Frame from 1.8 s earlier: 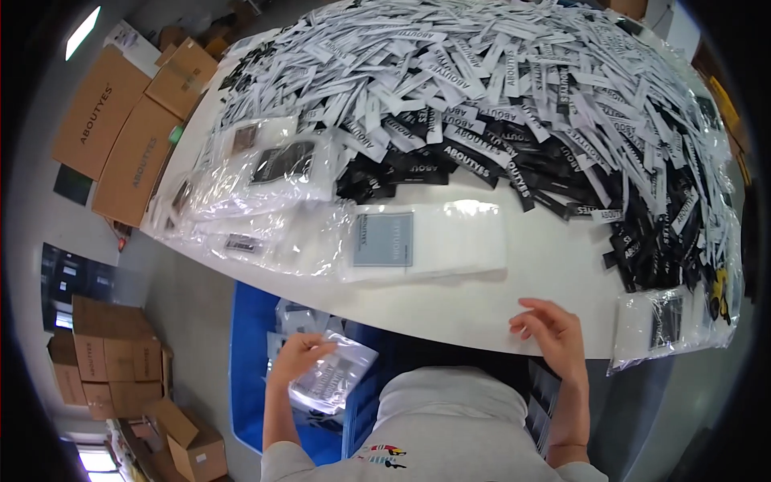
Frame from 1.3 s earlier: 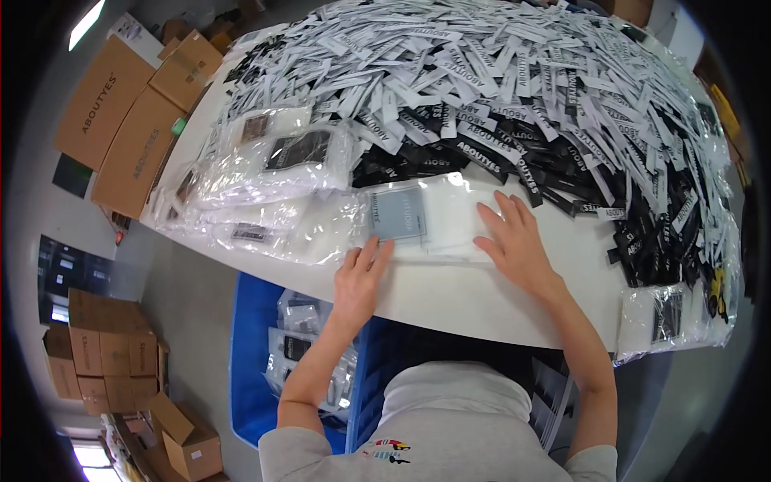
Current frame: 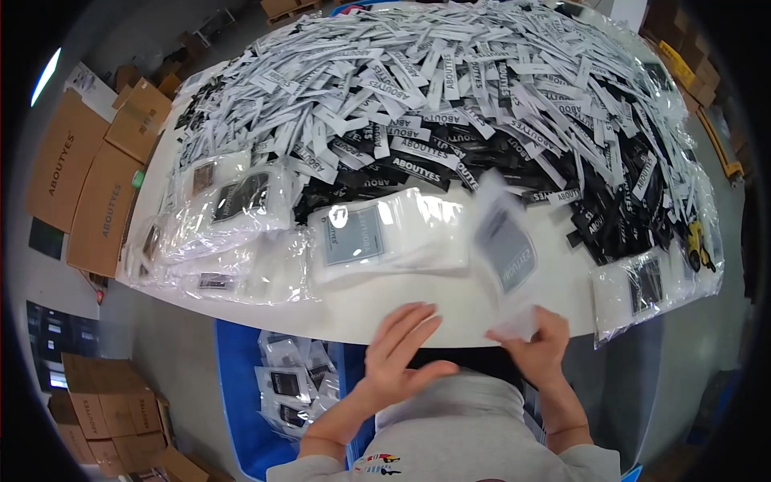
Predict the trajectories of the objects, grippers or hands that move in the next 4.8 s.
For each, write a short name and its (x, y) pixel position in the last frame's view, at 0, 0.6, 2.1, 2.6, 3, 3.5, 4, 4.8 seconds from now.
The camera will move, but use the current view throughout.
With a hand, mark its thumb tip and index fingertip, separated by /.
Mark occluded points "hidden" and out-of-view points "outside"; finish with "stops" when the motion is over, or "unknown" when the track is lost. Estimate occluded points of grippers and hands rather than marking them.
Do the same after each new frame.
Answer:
clear bag with grey print: (506, 255) (519, 273) (438, 328) (442, 361) (425, 357) (428, 355) (452, 362) (456, 350)
bunch of black and white labels: hidden hidden (585, 206) (596, 296) (491, 314) (439, 346) (449, 362) (453, 353)
left hand: (452, 353)/(441, 318) (489, 325)/(485, 302) (440, 318)/(431, 273) (443, 368)/(433, 308) (430, 368)/(414, 308) (436, 381)/(426, 321) (448, 384)/(451, 331) (429, 357)/(422, 349)
right hand: (493, 331)/(505, 319) (526, 319)/(533, 309) (575, 196)/(576, 183) (635, 269)/(625, 216) (503, 305)/(471, 309) (469, 330)/(453, 300) (460, 368)/(457, 355) (487, 365)/(471, 311)

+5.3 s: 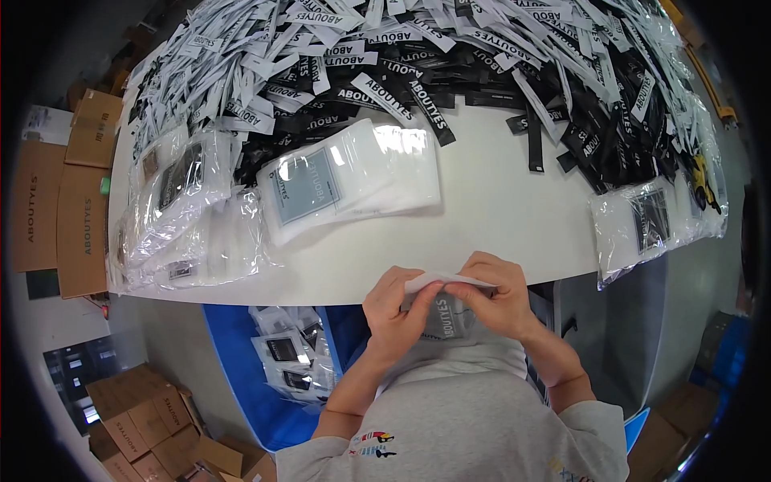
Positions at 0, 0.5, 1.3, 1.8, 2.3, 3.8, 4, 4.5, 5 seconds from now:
clear bag with grey print: (443, 313) (409, 323) (454, 302) (351, 338) (412, 305) (297, 348) hidden hidden hidden
bunch of black and white labels: (443, 316) (409, 315) (456, 303) (347, 338) (410, 309) (296, 345) hidden hidden hidden
clear bag with grey print: hidden hidden hidden hidden (323, 180) (323, 180) (328, 176) (326, 194) (420, 196)
bunch of black and white labels: hidden hidden hidden (523, 99) (511, 247) (553, 210) (551, 206) (508, 254) (498, 274)
left hand: (436, 288)/(430, 282) (377, 297)/(380, 304) (437, 280)/(435, 275) (318, 311)/(325, 311) (378, 296)/(379, 295) (298, 346)/(278, 324) (347, 238)/(335, 210) (331, 223)/(337, 208) (427, 290)/(435, 266)
right hand: (450, 292)/(450, 287) (555, 257)/(528, 263) (471, 284)/(470, 286) (536, 129)/(538, 96) (477, 254)/(476, 241) (533, 185)/(539, 183) (530, 185)/(533, 185) (491, 237)/(486, 246) (458, 268)/(461, 259)

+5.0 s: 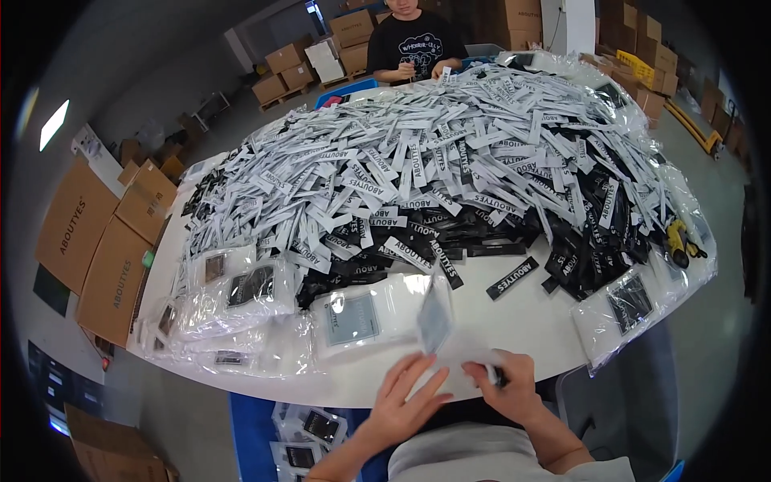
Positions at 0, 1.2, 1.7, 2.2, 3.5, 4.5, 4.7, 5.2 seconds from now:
clear bag with grey print: (438, 325) (446, 333) (454, 359) (463, 342) (416, 388) (469, 373) (448, 394) (444, 405)
bunch of black and white labels: (496, 375) (497, 407) (488, 413) (486, 378) (470, 345) (520, 350) (472, 388) (444, 403)
left hand: (443, 391)/(447, 369) (451, 388)/(456, 371) (440, 378)/(433, 365) (444, 376)/(448, 349) (436, 411)/(421, 362) (486, 394)/(476, 348) (461, 413)/(450, 372) (446, 421)/(441, 383)
right hand: (465, 373)/(468, 367) (472, 400)/(476, 388) (480, 403)/(480, 393) (481, 374)/(472, 348) (505, 304)/(475, 312) (537, 327)/(521, 309) (488, 372)/(469, 352) (456, 395)/(454, 386)

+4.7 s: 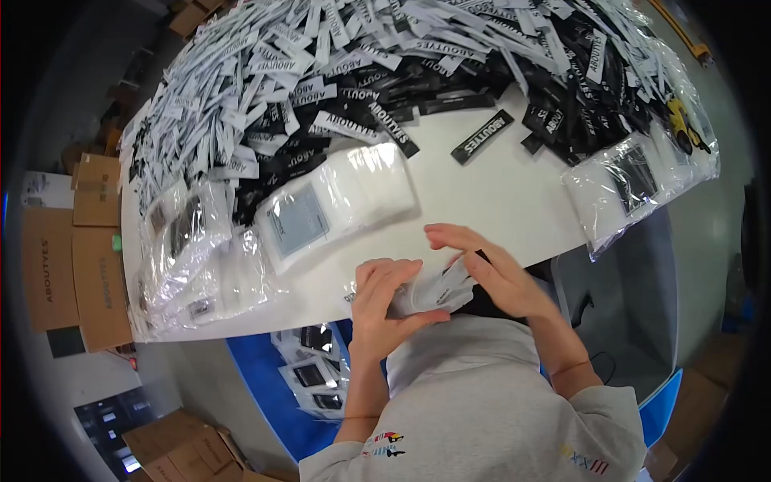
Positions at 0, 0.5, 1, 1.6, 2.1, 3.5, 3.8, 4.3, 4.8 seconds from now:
clear bag with grey print: (424, 289) (419, 301) (426, 292) (430, 298) (312, 368) hidden hidden hidden hidden
bunch of black and white labels: (449, 282) (421, 300) (429, 298) (424, 302) (312, 371) hidden hidden hidden hidden
clear bag with grey print: hidden hidden hidden (314, 209) (314, 209) (350, 236) (354, 237) (461, 224) (453, 224)
bunch of black and white labels: hidden hidden hidden (397, 127) (442, 99) (456, 219) (461, 219) (478, 288) (453, 263)
left hand: (443, 312)/(418, 265) (428, 322)/(412, 277) (415, 278)/(409, 268) (415, 297)/(418, 288) (293, 353)/(293, 356) (380, 263)/(376, 252) (391, 273)/(390, 257) (442, 308)/(412, 260) (424, 265)/(418, 227)
right hand: (464, 261)/(437, 237) (433, 288)/(430, 277) (431, 283)/(434, 276) (418, 123)/(422, 115) (448, 115)/(442, 99) (436, 218)/(441, 236) (435, 234)/(439, 236) (466, 272)/(461, 259) (448, 266)/(431, 235)

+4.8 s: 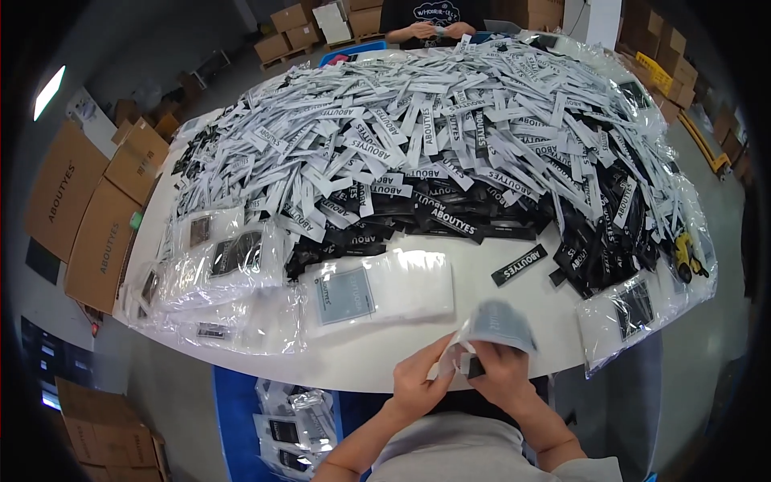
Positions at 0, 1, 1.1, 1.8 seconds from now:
clear bag with grey print: (488, 334) (472, 386) (469, 393) (446, 374)
bunch of black and white labels: (475, 365) (513, 360) (527, 351) (480, 365)
left hand: (450, 363)/(456, 331) (459, 410)/(458, 370) (457, 408)/(454, 369) (446, 394)/(427, 356)
right hand: (467, 368)/(464, 339) (488, 368)/(476, 346) (511, 357)/(498, 341) (492, 347)/(492, 301)

